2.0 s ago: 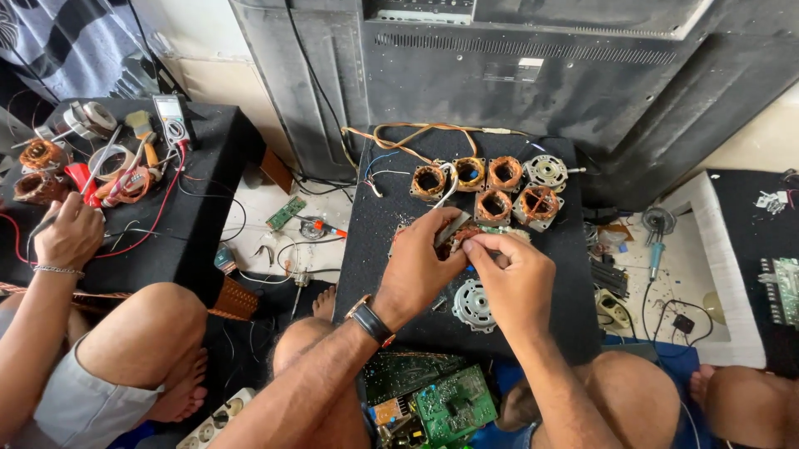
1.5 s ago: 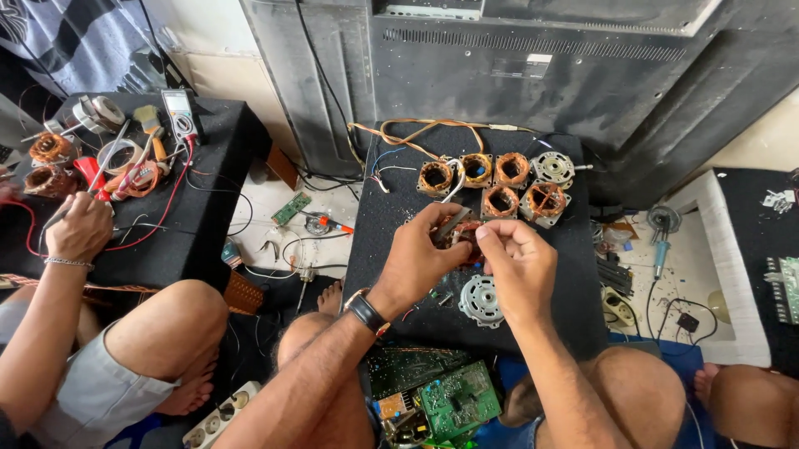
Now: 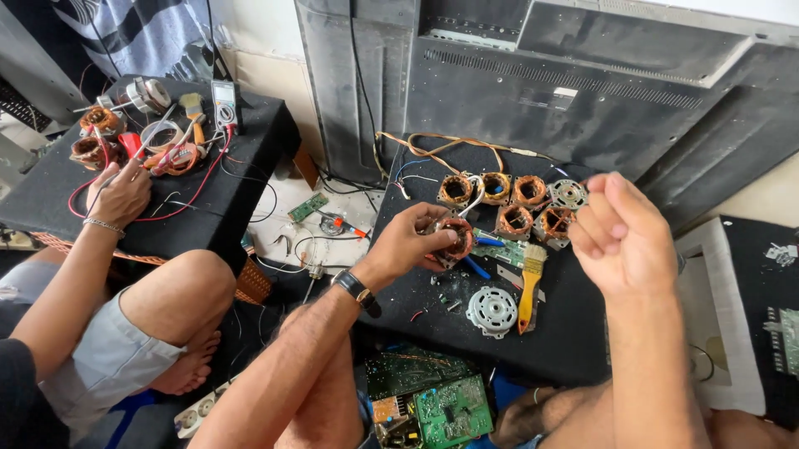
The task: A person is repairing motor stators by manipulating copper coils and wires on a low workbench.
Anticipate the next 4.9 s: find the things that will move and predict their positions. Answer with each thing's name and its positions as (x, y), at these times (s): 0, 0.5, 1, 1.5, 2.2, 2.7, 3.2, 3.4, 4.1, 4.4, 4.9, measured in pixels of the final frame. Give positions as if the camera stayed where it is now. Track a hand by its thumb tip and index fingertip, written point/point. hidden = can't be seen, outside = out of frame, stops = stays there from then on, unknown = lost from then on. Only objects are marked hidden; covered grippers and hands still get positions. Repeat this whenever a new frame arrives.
copper-wound motor stator: (448, 241) (490, 284) (488, 285) (488, 287) (480, 293) (487, 289) (493, 281) (490, 279) (479, 261) stops
thin copper wire strand: hidden hidden hidden hidden hidden (605, 225) (612, 236) (615, 245) hidden hidden hidden
left hand: (451, 236)/(451, 217) (496, 295)/(497, 263) (488, 298)/(489, 262) (490, 297)/(492, 264) (476, 302)/(489, 270) (484, 308)/(503, 275) (482, 301)/(504, 266) (481, 298)/(501, 265) (477, 277)/(483, 242) stops
right hand: (618, 182)/(599, 185) (578, 153)/(563, 159) (609, 168)/(591, 171) (595, 166)/(578, 171) (616, 185)/(621, 172) (679, 162)/(687, 153) (722, 168)/(727, 159) (714, 167)/(717, 163) (517, 216)/(521, 214) (514, 218)/(516, 215) (513, 210)/(518, 207)

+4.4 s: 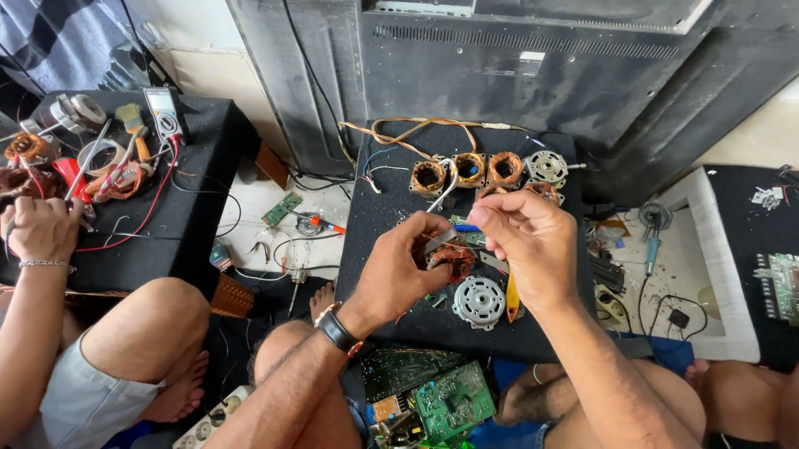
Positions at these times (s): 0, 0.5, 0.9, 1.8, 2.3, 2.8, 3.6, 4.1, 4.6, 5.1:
copper-wound motor stator: (446, 256) (448, 256) (446, 256) (445, 255) (446, 259) (444, 258) (443, 260) (436, 253) (432, 240) (424, 238)
left hand: (447, 272)/(448, 234) (452, 274)/(453, 232) (451, 274)/(454, 219) (445, 271)/(450, 212) (447, 271)/(458, 222) (445, 273)/(455, 226) (448, 271)/(450, 225) (445, 260)/(446, 220) (443, 253)/(441, 213) (438, 248)/(432, 209)
right hand: (476, 210)/(478, 206) (474, 201)/(479, 197) (471, 202)/(476, 196) (466, 213)/(461, 211) (461, 212)/(458, 208) (458, 215)/(454, 211) (455, 225)/(446, 221) (456, 239)/(474, 203) (443, 262)/(450, 251) (436, 252)/(439, 249)

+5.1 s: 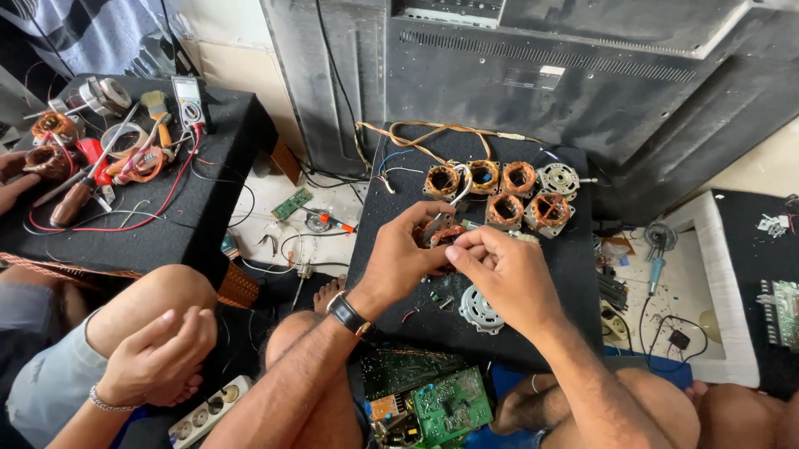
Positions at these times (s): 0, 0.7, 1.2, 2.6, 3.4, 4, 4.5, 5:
copper-wound motor stator: (443, 239) (435, 230) (411, 214) (395, 214) (372, 199) (379, 201) (398, 212) (417, 221)
left hand: (456, 250)/(453, 212) (439, 237)/(435, 197) (415, 218)/(406, 175) (385, 200)/(395, 187) (362, 189)/(369, 181) (370, 192)/(376, 180) (396, 206)/(390, 178) (417, 217)/(405, 183)
right hand: (454, 253)/(456, 251) (465, 290)/(471, 297) (516, 288)/(517, 294) (478, 291)/(471, 288) (489, 276)/(479, 263) (540, 245)/(543, 226) (579, 234)/(587, 219) (530, 255)/(527, 243)

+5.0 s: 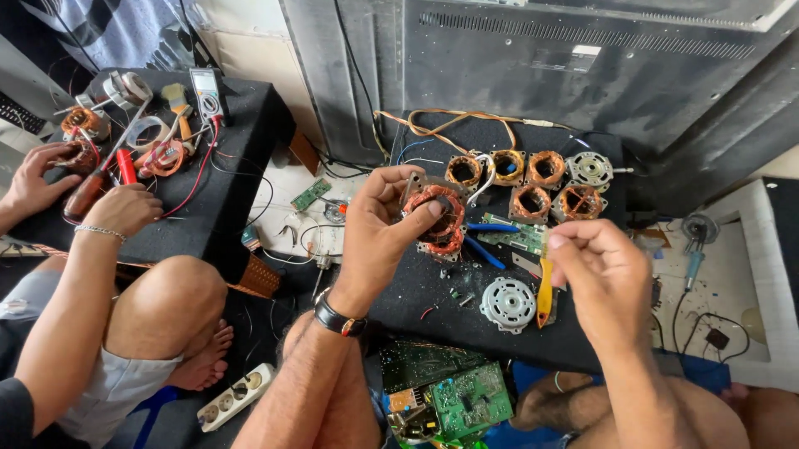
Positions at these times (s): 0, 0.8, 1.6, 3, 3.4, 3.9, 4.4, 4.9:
copper-wound motor stator: (433, 213) (465, 249) (476, 242) (463, 230) (465, 235) (461, 233) (467, 238) (469, 243)
left hand: (433, 210)/(421, 174) (464, 238)/(470, 204) (474, 233)/(474, 208) (464, 214)/(458, 197) (468, 223)/(460, 204) (455, 224)/(455, 200) (461, 230)/(463, 205) (476, 233)/(464, 210)
right hand: (554, 249)/(551, 236) (527, 249)/(523, 243) (515, 256)/(502, 254) (517, 265)/(502, 260) (509, 263)/(496, 259) (497, 277)/(502, 275) (495, 275)/(499, 269) (496, 269)/(497, 267)

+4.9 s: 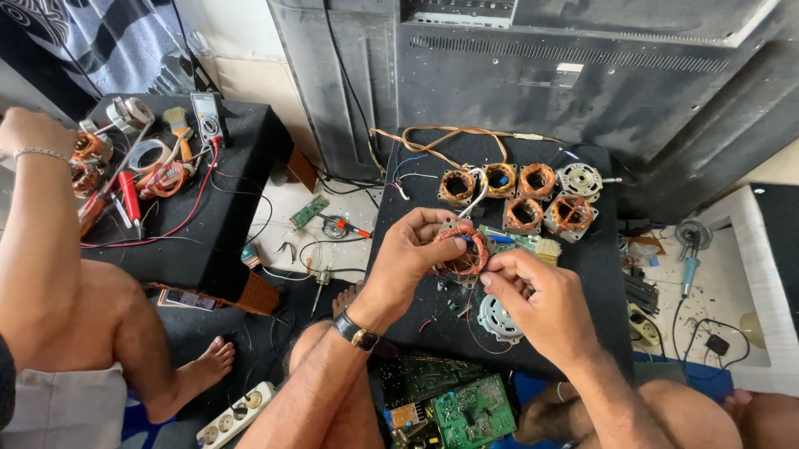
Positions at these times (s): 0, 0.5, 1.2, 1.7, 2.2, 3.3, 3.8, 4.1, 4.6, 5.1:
copper-wound motor stator: (459, 251) (459, 251) (465, 251) (462, 250) (461, 253) (461, 259) (466, 264) (473, 280) (488, 328) (506, 341)
left hand: (465, 241)/(455, 219) (465, 240)/(454, 218) (476, 249)/(462, 220) (463, 249)/(459, 216) (463, 259)/(462, 219) (470, 274)/(473, 233) (476, 273)/(472, 232) (478, 285)/(479, 246) (490, 325)/(517, 305) (513, 329)/(536, 335)
right hand: (486, 276)/(487, 273) (495, 277)/(489, 276) (496, 273)/(490, 271) (495, 280)/(494, 275) (492, 279)/(492, 278) (477, 270)/(475, 272) (493, 270)/(487, 266) (530, 246)/(517, 250) (572, 215)/(570, 211) (526, 189)/(528, 190)

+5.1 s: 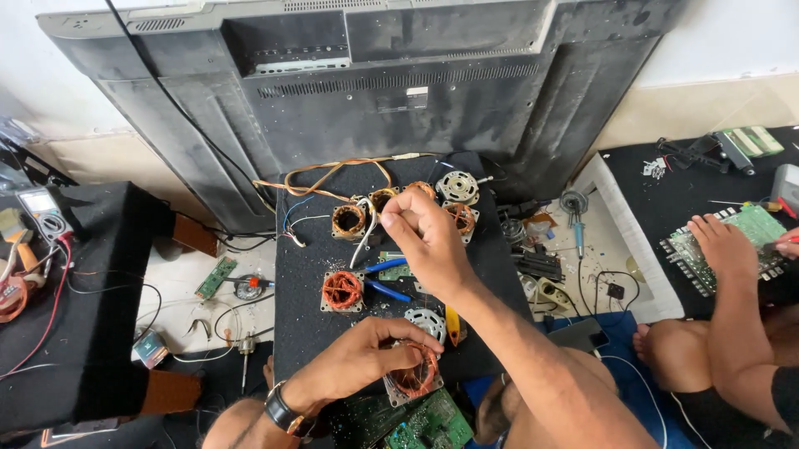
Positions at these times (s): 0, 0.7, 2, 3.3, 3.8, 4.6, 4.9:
copper-wound motor stator: (411, 370) (397, 355) (379, 345) (365, 339) stops
left hand: (414, 356)/(438, 354) (403, 351)/(419, 319) (387, 342)/(402, 304) (372, 335)/(387, 291) (373, 334)/(386, 296) stops
right hand: (387, 221)/(388, 222) (432, 195)/(431, 189) (414, 288)/(398, 289) (407, 319)/(412, 326) (403, 312)/(403, 319) (398, 316)/(404, 320) (392, 316)/(398, 319)

